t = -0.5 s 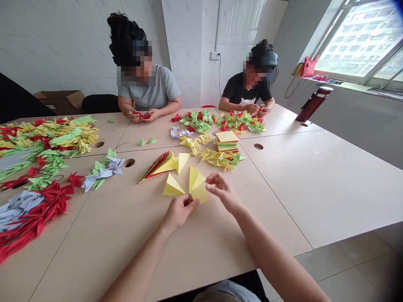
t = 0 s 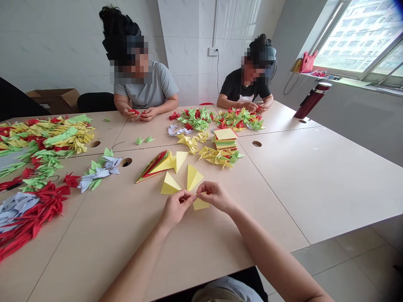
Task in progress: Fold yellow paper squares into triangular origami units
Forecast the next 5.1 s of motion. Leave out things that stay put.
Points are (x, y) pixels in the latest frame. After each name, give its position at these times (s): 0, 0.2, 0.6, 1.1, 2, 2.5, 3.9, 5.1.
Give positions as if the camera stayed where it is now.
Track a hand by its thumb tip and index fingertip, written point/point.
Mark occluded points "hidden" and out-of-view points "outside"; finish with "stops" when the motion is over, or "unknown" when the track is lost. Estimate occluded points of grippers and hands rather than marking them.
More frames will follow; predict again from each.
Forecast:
yellow paper square: (200, 202) (198, 204) (193, 197) (197, 185) (194, 183) stops
left hand: (196, 197)/(195, 201) (196, 198)/(193, 204) (186, 191)/(184, 197) (190, 191)/(191, 193) (189, 191)/(189, 197) (187, 191)/(188, 194) (185, 189)/(185, 186) (187, 191)/(187, 186)
right hand: (199, 195)/(199, 195) (200, 199)/(199, 200) (208, 190)/(210, 191) (193, 193)/(190, 193) (196, 193)/(198, 194) (202, 188)/(199, 178) (192, 196)/(189, 192) (192, 193)/(192, 194)

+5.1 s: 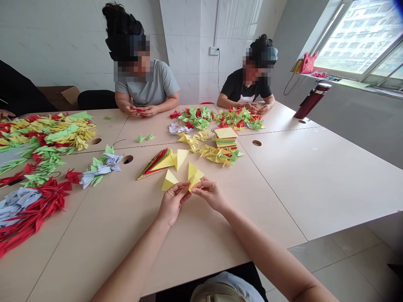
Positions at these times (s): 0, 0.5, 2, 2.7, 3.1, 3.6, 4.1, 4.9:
yellow paper square: (194, 182) (197, 180) (187, 184) (189, 186) (191, 184) (189, 184) (198, 200) (197, 203)
left hand: (188, 187)/(188, 183) (194, 191)/(192, 184) (184, 186)/(182, 188) (187, 187)/(184, 187) (188, 185)/(185, 180) (185, 184)/(185, 180) (197, 194)/(200, 189) (196, 196)/(200, 192)
right hand: (193, 190)/(192, 191) (195, 186)/(200, 190) (193, 190)/(190, 186) (193, 190)/(189, 192) (192, 189)/(188, 189) (189, 192)/(187, 188) (199, 186)/(201, 191) (196, 192)/(197, 190)

